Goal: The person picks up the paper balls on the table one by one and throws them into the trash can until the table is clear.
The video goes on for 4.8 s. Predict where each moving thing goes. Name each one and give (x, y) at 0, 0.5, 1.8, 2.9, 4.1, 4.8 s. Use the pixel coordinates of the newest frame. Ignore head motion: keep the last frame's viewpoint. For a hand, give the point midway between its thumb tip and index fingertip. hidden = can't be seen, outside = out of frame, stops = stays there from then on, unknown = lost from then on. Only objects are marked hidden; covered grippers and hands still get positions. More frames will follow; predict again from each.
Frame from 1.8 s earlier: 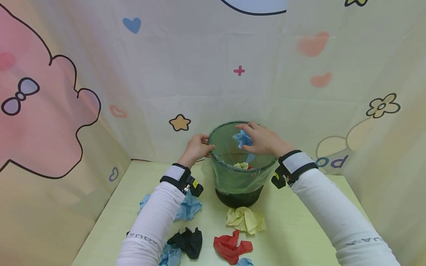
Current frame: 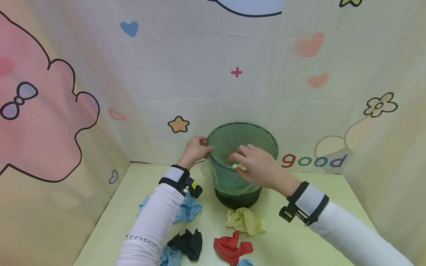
right hand: (235, 164) (241, 185) (239, 213) (243, 220) (248, 218) (242, 217)

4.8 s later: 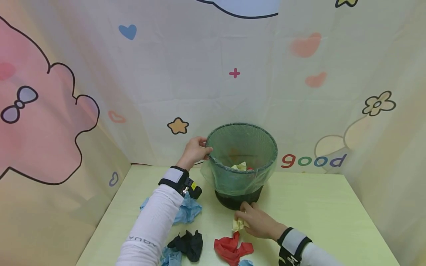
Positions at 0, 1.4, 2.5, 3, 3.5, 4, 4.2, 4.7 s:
crumpled yellow paper ball: (240, 224) (229, 223) (221, 185) (226, 163) (230, 149) (236, 139) (237, 135) (240, 133)
right hand: (242, 218) (232, 219) (227, 181) (232, 161) (234, 148) (239, 139) (240, 135) (243, 133)

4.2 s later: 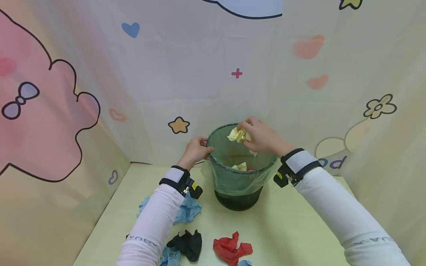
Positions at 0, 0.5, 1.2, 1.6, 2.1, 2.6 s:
crumpled yellow paper ball: (238, 135) (241, 133) (243, 132) (245, 164) stops
right hand: (242, 136) (244, 134) (245, 134) (244, 134) (243, 139) (241, 151)

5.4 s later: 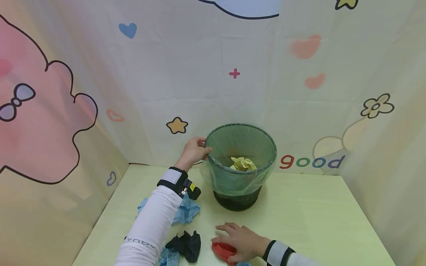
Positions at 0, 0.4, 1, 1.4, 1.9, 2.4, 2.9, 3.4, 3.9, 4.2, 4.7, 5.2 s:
crumpled red paper ball: (225, 250) (227, 245) (229, 247) (228, 246) (224, 246) (220, 240) (220, 234) (218, 227) (218, 218) (219, 206) (221, 190) (226, 162)
right hand: (222, 243) (226, 240) (229, 242) (229, 241) (223, 240) (220, 235) (221, 229) (220, 222) (220, 214) (220, 203) (221, 187) (227, 161)

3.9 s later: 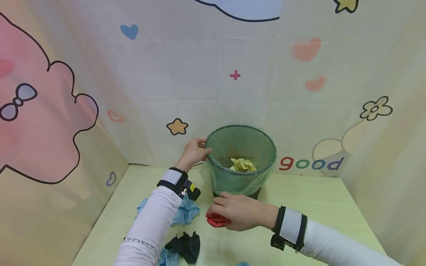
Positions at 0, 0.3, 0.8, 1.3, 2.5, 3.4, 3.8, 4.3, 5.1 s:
crumpled red paper ball: (218, 219) (219, 206) (221, 190) (227, 163) (236, 141) (231, 142) (230, 145) (236, 166) hidden
right hand: (220, 215) (220, 203) (221, 187) (227, 162) (236, 141) (231, 141) (230, 143) (229, 145) (227, 158)

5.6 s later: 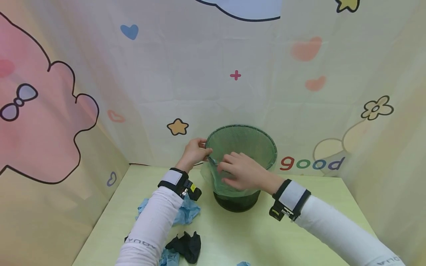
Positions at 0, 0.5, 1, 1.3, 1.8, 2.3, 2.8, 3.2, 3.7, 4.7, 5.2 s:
crumpled blue paper ball: (244, 264) (244, 264) (244, 264) (244, 264) (241, 264) (239, 264) (237, 264) (236, 263) (231, 255) (223, 242) (222, 228)
right hand: (224, 173) (227, 201) (228, 231) (232, 250) (231, 262) (233, 265) (236, 264) (235, 263) (230, 261) (223, 246) (223, 231)

